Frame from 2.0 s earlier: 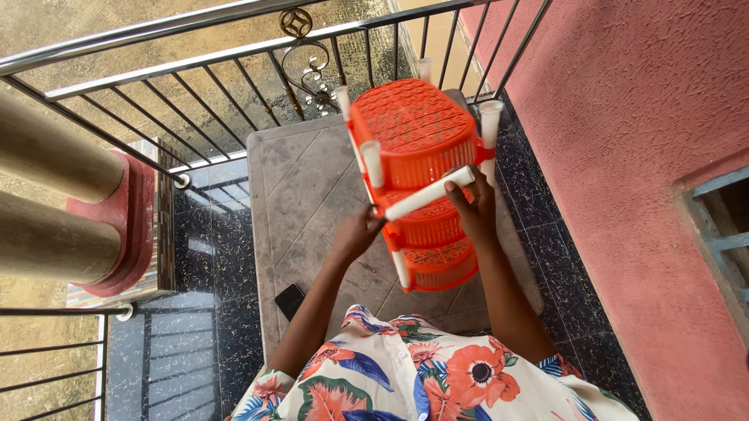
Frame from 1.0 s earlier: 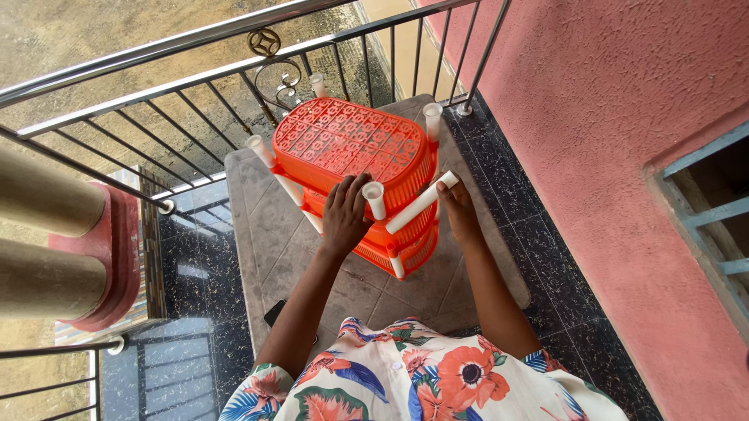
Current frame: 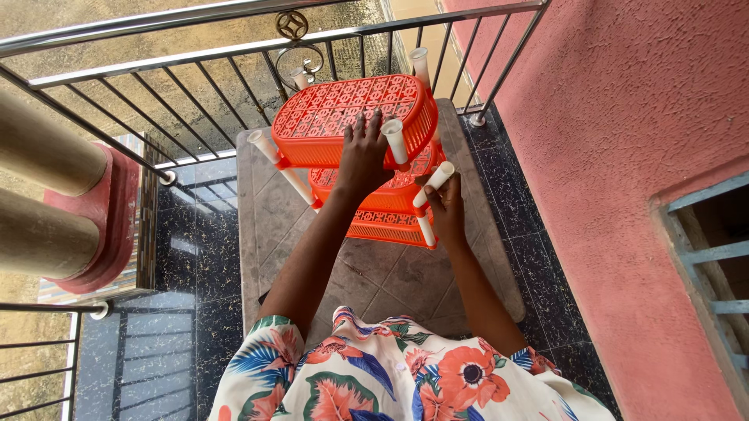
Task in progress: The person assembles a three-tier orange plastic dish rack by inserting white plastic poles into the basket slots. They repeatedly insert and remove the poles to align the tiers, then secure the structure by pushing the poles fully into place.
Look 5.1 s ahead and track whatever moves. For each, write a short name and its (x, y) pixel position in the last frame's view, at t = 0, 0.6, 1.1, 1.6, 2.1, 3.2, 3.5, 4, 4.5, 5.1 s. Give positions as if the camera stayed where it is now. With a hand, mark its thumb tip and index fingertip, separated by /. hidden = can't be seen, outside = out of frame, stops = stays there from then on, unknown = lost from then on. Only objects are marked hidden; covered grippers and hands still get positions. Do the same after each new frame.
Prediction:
orange three-tier plastic rack: (358, 152) (363, 154) (368, 153) (368, 149) (366, 152) (353, 164) (346, 168) (347, 168) (354, 178) (357, 182)
white plastic pole: (433, 185) (422, 187) (423, 192) (422, 202) (425, 210) (416, 233) (405, 242) (397, 237) (413, 217) (414, 235)
left hand: (391, 173)/(384, 120) (395, 176)/(394, 122) (401, 177)/(403, 123) (404, 181)/(414, 132) (407, 178)/(421, 147) (385, 205)/(401, 177) (363, 225)/(360, 200) (359, 219)/(345, 222) (370, 187)/(373, 184) (387, 196)/(387, 186)
right hand: (426, 185)/(434, 170) (414, 190)/(419, 181) (411, 196)/(424, 182) (414, 207)/(417, 200) (415, 216)/(420, 204) (405, 239)/(412, 225) (394, 248)/(397, 239) (387, 246)/(389, 239) (398, 228)/(405, 214) (400, 244)/(406, 228)

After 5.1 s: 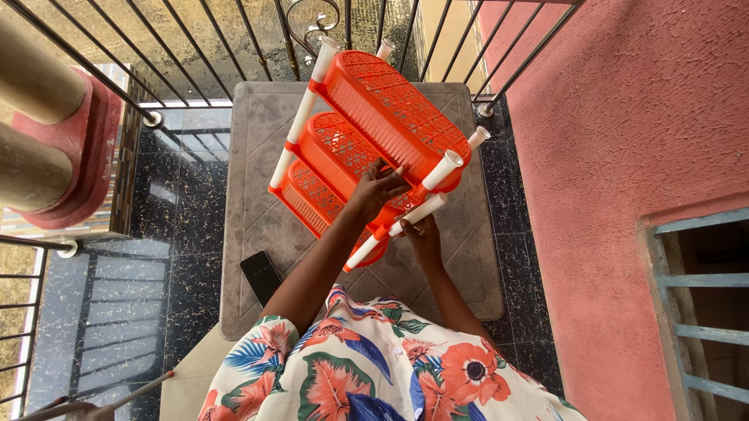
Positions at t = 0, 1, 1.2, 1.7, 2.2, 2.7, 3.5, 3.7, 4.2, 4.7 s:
orange three-tier plastic rack: (369, 152) (380, 181) stops
white plastic pole: (418, 214) (423, 226) (417, 231) (400, 223) (402, 228) (398, 229) (399, 235) (405, 222) (405, 210) (400, 220)
left hand: (398, 170)/(398, 161) (368, 233)/(378, 224) (356, 226)/(364, 220) (365, 236)/(361, 220) (360, 236)/(365, 222) (362, 238)/(364, 225) (365, 238)/(363, 225) (366, 239)/(364, 217) (363, 235)/(365, 208) (362, 236)/(364, 220)
right hand: (403, 221)/(410, 206) (422, 228)/(422, 221) (423, 232)/(420, 223) (407, 230)/(399, 213) (391, 237)/(404, 226) (389, 237)/(403, 230) (391, 241)/(396, 234) (400, 222)/(398, 226) (407, 209)/(416, 196) (409, 214)/(418, 210)

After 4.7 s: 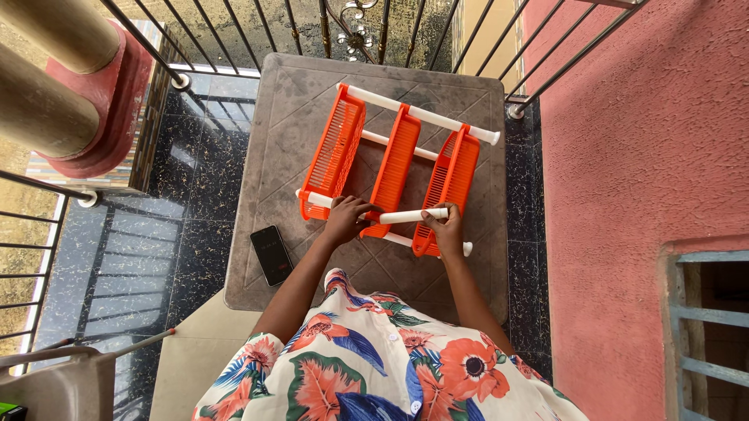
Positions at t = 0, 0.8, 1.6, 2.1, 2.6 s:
orange three-tier plastic rack: (394, 168) (391, 169) (397, 168) (432, 155) (430, 142)
white plastic pole: (414, 215) (404, 229) (419, 212) (410, 191) (381, 222)
left hand: (373, 225)/(378, 209) (367, 226)/(373, 212) (382, 212)/(384, 198) (396, 216)/(392, 202) (382, 230)/(381, 213)
right hand: (424, 211)/(434, 207) (409, 232)/(409, 223) (421, 221)/(433, 207) (403, 197)/(411, 173) (378, 227)/(379, 206)

